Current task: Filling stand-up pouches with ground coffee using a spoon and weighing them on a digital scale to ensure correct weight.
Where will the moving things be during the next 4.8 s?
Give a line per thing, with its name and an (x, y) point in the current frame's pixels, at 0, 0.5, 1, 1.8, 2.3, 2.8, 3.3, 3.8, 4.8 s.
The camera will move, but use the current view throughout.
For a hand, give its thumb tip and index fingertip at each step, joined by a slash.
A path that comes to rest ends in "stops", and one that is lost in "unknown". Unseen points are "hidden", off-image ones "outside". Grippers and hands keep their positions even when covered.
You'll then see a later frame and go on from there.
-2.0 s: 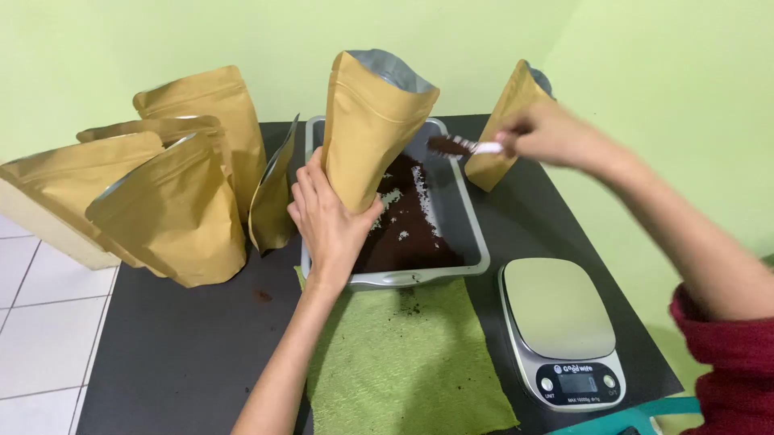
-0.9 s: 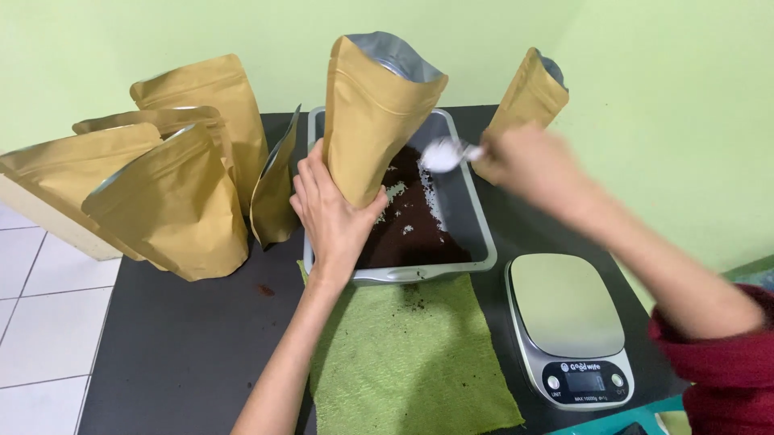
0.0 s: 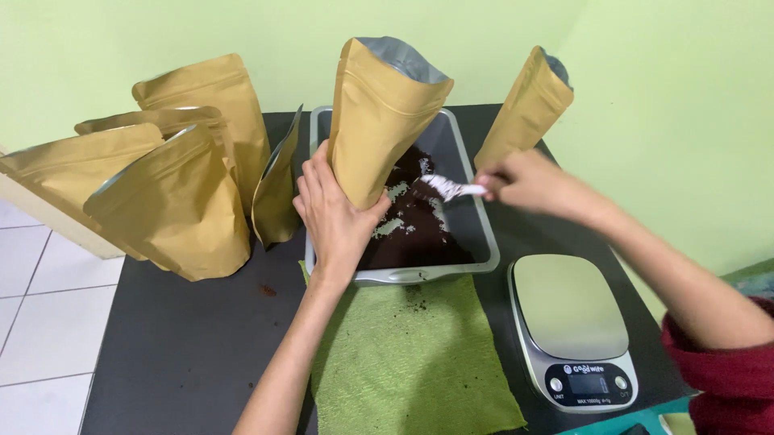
kraft stand-up pouch: (382, 120) (398, 131) (384, 119) (388, 120) (385, 120) (387, 120) (386, 119) (395, 126) (423, 193)
white plastic spoon: (457, 188) (495, 73) (486, 108) (418, 224) (445, 196) (424, 212) (427, 215) (529, 69) hidden
left hand: (382, 201)/(327, 141) (389, 207)/(346, 149) (385, 196)/(328, 144) (383, 202)/(330, 142) (381, 202)/(329, 142) (383, 202)/(329, 142) (384, 201)/(330, 141) (387, 201)/(342, 145) (488, 293)/(364, 207)
right hand: (485, 184)/(482, 198) (544, 64)/(543, 97) (529, 125)/(518, 110) (431, 223)/(435, 229) (475, 194)/(476, 207) (445, 207)/(440, 206) (446, 208)/(451, 222) (581, 64)/(571, 90) (482, 250)/(477, 240)

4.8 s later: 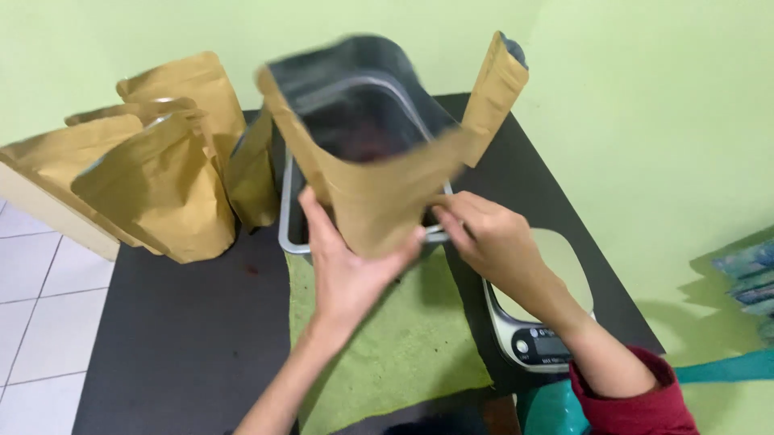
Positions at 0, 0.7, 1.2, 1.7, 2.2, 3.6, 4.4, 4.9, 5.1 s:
kraft stand-up pouch: (369, 157) (446, 282) (546, 237) (568, 224) (568, 224) (568, 224) (579, 185) (373, 85) (340, 73)
white plastic spoon: hidden (434, 228) (434, 228) (434, 228) (434, 228) (434, 228) (434, 228) (434, 228) (405, 229)
left hand: (432, 246)/(319, 173) (438, 323)/(426, 273) (474, 267)/(486, 254) (491, 251)/(495, 232) (476, 274)/(483, 272) (478, 276)/(483, 275) (531, 304)/(494, 204) (393, 175)/(311, 108) (362, 154)/(287, 103)
right hand: (438, 215)/(435, 206) (475, 321)/(472, 323) (558, 282)/(557, 274) (607, 260)/(607, 250) (636, 276)/(611, 270) (625, 274)/(609, 270) (590, 242)/(596, 255) (417, 160)/(419, 151) (419, 227)/(430, 219)

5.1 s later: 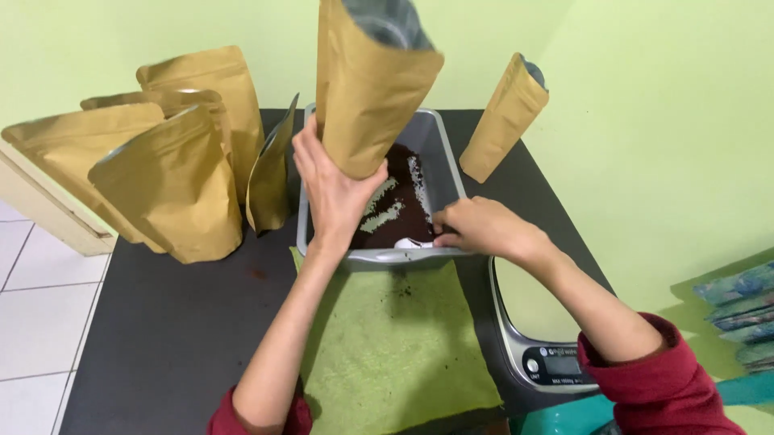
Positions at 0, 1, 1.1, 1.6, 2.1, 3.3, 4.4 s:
kraft stand-up pouch: (369, 85) (364, 98) (365, 98) (360, 98) (360, 95) (372, 92) (438, 290)
white plastic spoon: (420, 244) (388, 219) (384, 225) (397, 213) (411, 198) (445, 178) (520, 256)
left hand: (383, 166)/(315, 110) (370, 171)/(304, 124) (369, 172)/(304, 124) (369, 172)/(304, 124) (369, 174)/(305, 125) (381, 169)/(317, 118) (474, 358)/(406, 298)
right hand: (435, 243)/(445, 236) (405, 220)/(407, 216) (396, 223)/(398, 223) (410, 209)/(410, 213) (437, 195)/(427, 203) (469, 180)/(480, 177) (476, 328)/(475, 315)

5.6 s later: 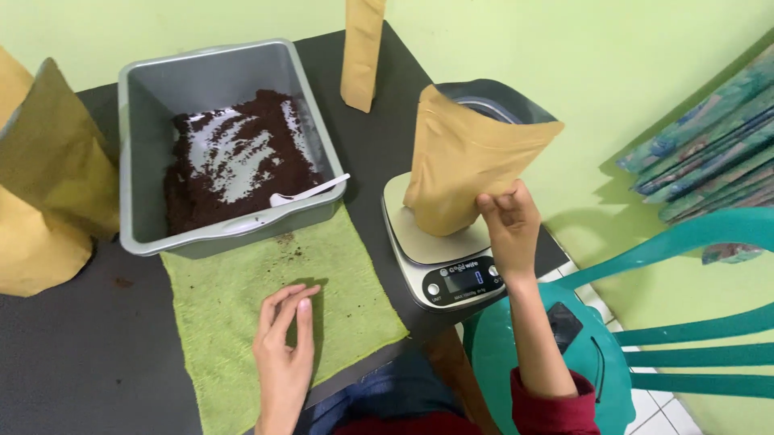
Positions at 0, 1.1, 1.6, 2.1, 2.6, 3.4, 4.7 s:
kraft stand-up pouch: (469, 157) (465, 155) (467, 158) (371, 232) (343, 268) (340, 288) (343, 285)
left hand: (308, 306)/(314, 289) (299, 304)/(308, 288) (293, 316)/(300, 298) (329, 339)/(265, 272) (342, 337)/(297, 281) (322, 309)/(315, 322) (326, 280)/(321, 262)
right hand: (484, 195)/(497, 210) (548, 202)/(531, 201) (482, 200)/(488, 199) (393, 263)/(391, 264) (367, 294)/(359, 260) (362, 269)/(362, 256) (370, 260)/(376, 256)

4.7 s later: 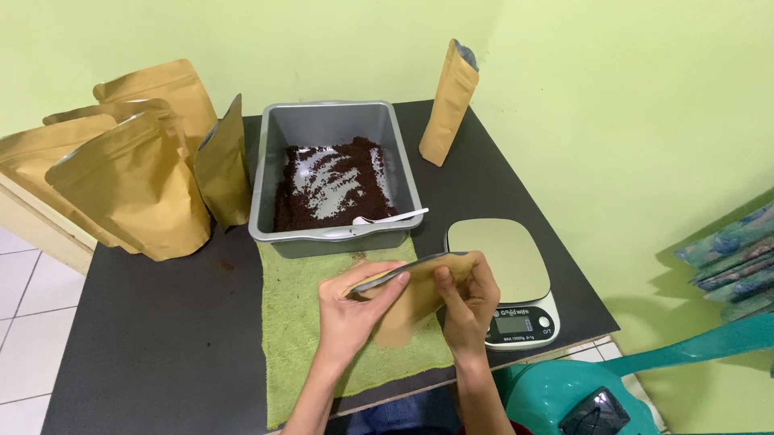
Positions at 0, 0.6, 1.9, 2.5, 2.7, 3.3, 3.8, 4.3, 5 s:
kraft stand-up pouch: (409, 294) (409, 291) (406, 292) (409, 288) (405, 289) (48, 263) (110, 262) stops
kraft stand-up pouch: (450, 103) (450, 103) (450, 103) (450, 103) (450, 103) (450, 103) (450, 103) (454, 105) (369, 326)
left hand: (406, 278)/(405, 263) (402, 270)/(396, 257) (356, 268)/(361, 263) (391, 263)/(379, 247) (374, 267)/(371, 255) outside (75, 348)/(16, 359) (300, 343)/(295, 320) (419, 324)/(321, 268)
right hand: (442, 270)/(445, 271) (417, 268)/(445, 253) (462, 264)/(451, 277) (436, 260)/(461, 247) (455, 263)/(459, 237) (474, 274)/(471, 256) (558, 252)/(557, 235) (468, 86)/(481, 74) (439, 392)/(436, 386)

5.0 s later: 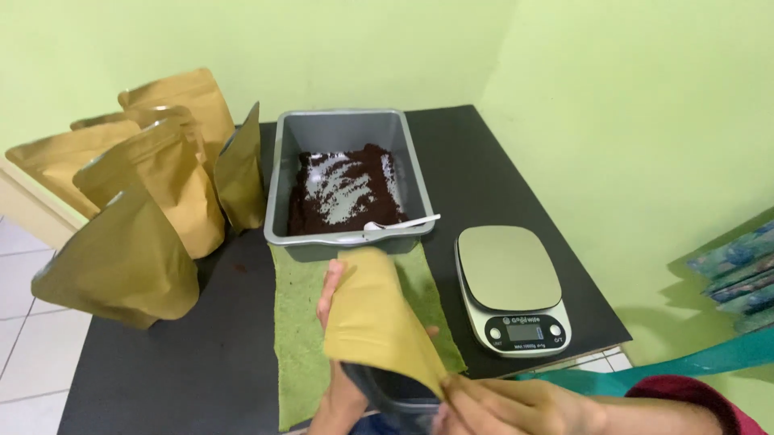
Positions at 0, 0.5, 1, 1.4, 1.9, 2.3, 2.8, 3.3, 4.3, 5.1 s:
white plastic spoon: (403, 224) (403, 224) (386, 166) (384, 169) (343, 183) (331, 160) (326, 169) (320, 174) (368, 159) (388, 175)
kraft stand-up pouch: (379, 336) (325, 360) (356, 349) (374, 343) (367, 339) (367, 340) (356, 338) (355, 336) (357, 337) (357, 342)
left hand: (429, 334)/(332, 276) (376, 379)/(334, 334) unknown
right hand: (450, 406)/(446, 399) (416, 210)/(417, 207) (421, 167)/(421, 171) (409, 162)/(401, 171) (373, 176)/(366, 185) (362, 162)/(353, 165) (357, 165)/(339, 169) (355, 173)/(345, 172) (395, 160)/(387, 162) (407, 167)/(411, 171)

